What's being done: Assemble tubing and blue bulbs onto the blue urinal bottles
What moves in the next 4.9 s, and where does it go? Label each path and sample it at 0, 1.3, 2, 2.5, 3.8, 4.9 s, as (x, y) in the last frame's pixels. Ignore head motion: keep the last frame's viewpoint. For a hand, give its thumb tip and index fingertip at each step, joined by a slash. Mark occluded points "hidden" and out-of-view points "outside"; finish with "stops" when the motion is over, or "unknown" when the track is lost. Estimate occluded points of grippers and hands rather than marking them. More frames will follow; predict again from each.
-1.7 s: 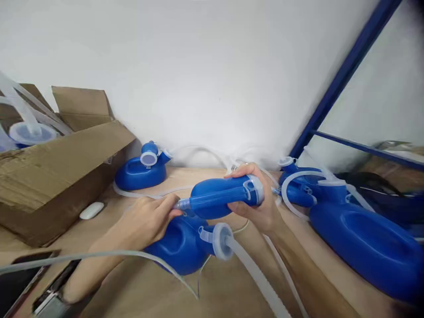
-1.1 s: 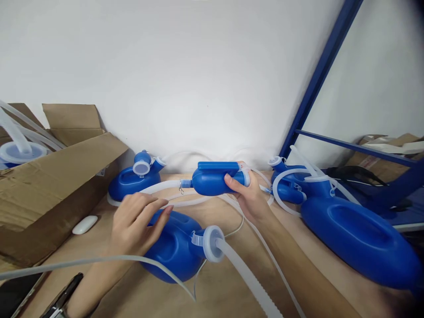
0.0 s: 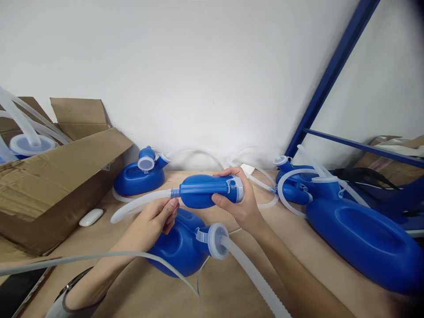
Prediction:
blue bulb with handle: (205, 191) (203, 191) (299, 147) hidden (198, 188) (183, 187)
white corrugated tube with cap: (127, 208) (129, 204) (161, 157) hidden (74, 187) (46, 231)
left hand: (182, 195)/(169, 220) (181, 195)/(180, 213) (171, 217)/(174, 200) (163, 196)/(155, 160) unknown
right hand: (211, 194)/(221, 177) (206, 198)/(219, 179) (313, 137)/(311, 139) unknown

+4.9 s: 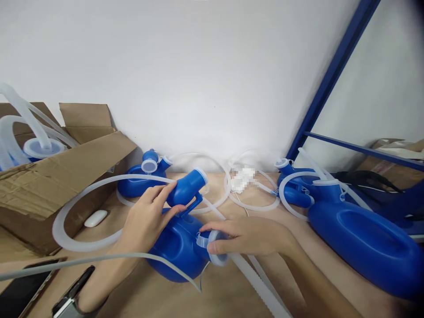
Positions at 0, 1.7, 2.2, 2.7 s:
blue bulb with handle: (185, 189) (174, 203) (182, 199) (184, 199)
blue urinal bottle: (179, 246) (203, 257) (214, 254) (213, 258)
white corrugated tube with cap: (58, 230) (6, 236) (22, 237) (25, 243)
left hand: (183, 203)/(177, 184) (129, 240)/(154, 197) (184, 250)/(203, 210) (193, 230)/(212, 216)
right hand: (204, 248)/(199, 230) (240, 227)/(226, 230) (246, 209)/(234, 220) unknown

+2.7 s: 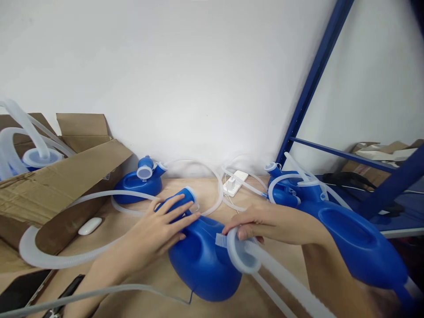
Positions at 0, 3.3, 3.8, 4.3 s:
blue bulb with handle: (177, 202) (171, 165) stops
blue urinal bottle: (204, 257) (184, 178) stops
white corrugated tube with cap: (26, 247) (103, 226) stops
blue urinal bottle: (354, 238) (283, 183) (200, 197) (185, 197)
white corrugated tube with cap: (282, 178) (279, 80) (188, 118) (197, 100)
left hand: (186, 232)/(203, 218) (169, 213)/(183, 206) unknown

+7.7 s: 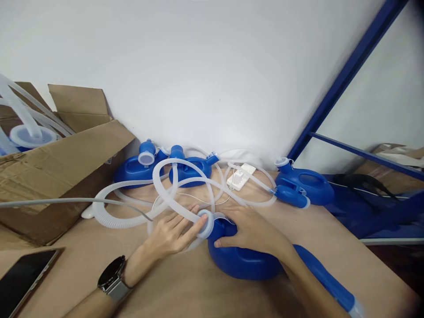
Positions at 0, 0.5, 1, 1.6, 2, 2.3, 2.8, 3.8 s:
blue urinal bottle: (244, 249) (248, 249) (246, 253) (246, 257) (245, 256) (244, 256) (246, 257) (253, 258)
white corrugated tube with cap: (158, 167) (159, 166) (155, 166) (156, 165) (157, 166) (156, 165) (157, 165) (152, 174)
left hand: (194, 227)/(206, 217) (188, 228)/(212, 205) (193, 232)/(207, 201) (191, 231)/(208, 201) (193, 232)/(205, 202) (194, 231)/(205, 203) (191, 232)/(206, 203) (198, 195)/(200, 204)
right hand: (214, 244)/(211, 223) (213, 242)/(211, 222) (208, 242)/(210, 224) (206, 240)/(212, 225) (205, 240)/(209, 221) (205, 239)/(211, 226) (207, 239)/(213, 226) (211, 244)/(213, 223)

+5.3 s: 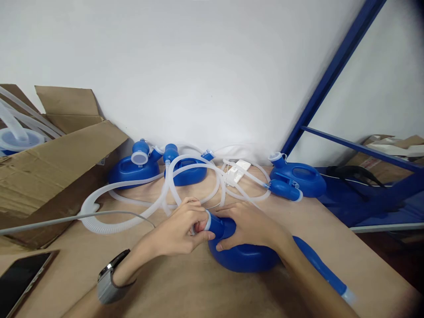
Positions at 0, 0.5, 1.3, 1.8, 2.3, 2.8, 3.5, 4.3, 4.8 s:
blue urinal bottle: (243, 244) (247, 242) (244, 233) stops
white corrugated tube with cap: (171, 168) (171, 174) (172, 175) (173, 175) (164, 187) (175, 151) (131, 212) (122, 209) (125, 205)
blue bulb with handle: (320, 265) (320, 265) (320, 265) (303, 252) hidden (185, 157) (178, 163) (204, 195) (196, 221)
white plastic rim ring: (348, 295) (348, 295) (348, 295) (306, 253) (266, 214) (229, 177) (212, 183) (219, 213) (203, 255)
left hand: (212, 232)/(196, 234) (189, 255)/(179, 252) unknown
right hand: (217, 249)/(213, 224) (221, 252)/(205, 217) (281, 245)/(277, 213) unknown

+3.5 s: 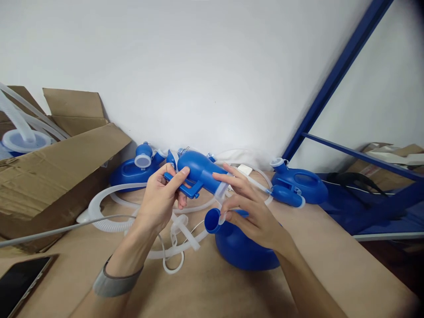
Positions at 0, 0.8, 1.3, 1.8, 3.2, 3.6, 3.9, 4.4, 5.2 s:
white corrugated tube with cap: (136, 216) (127, 212) (130, 209) (161, 187) (158, 190) stops
blue bulb with handle: (200, 172) (218, 203) (215, 230) (228, 201) (227, 202) (230, 203) (231, 204) (230, 199) (230, 192)
white plastic rim ring: (222, 189) (228, 220) (212, 262) (215, 222) (212, 211) (214, 215) (214, 216) (212, 206) (178, 218)
left hand: (194, 166)/(175, 180) (207, 177)/(193, 192) (218, 199)/(202, 190) (213, 192)/(205, 193) (225, 223)/(218, 203) (221, 219)/(223, 204) (221, 219)/(220, 208) (216, 214)/(216, 197) (176, 226)/(184, 216)
right hand: (223, 214)/(223, 219) (280, 198)/(283, 206) (258, 216)/(249, 180) (236, 195)/(230, 176) (227, 213)/(227, 185) (227, 214)/(225, 185) (227, 215)/(224, 185) (225, 211)/(225, 184) (228, 202)/(228, 177)

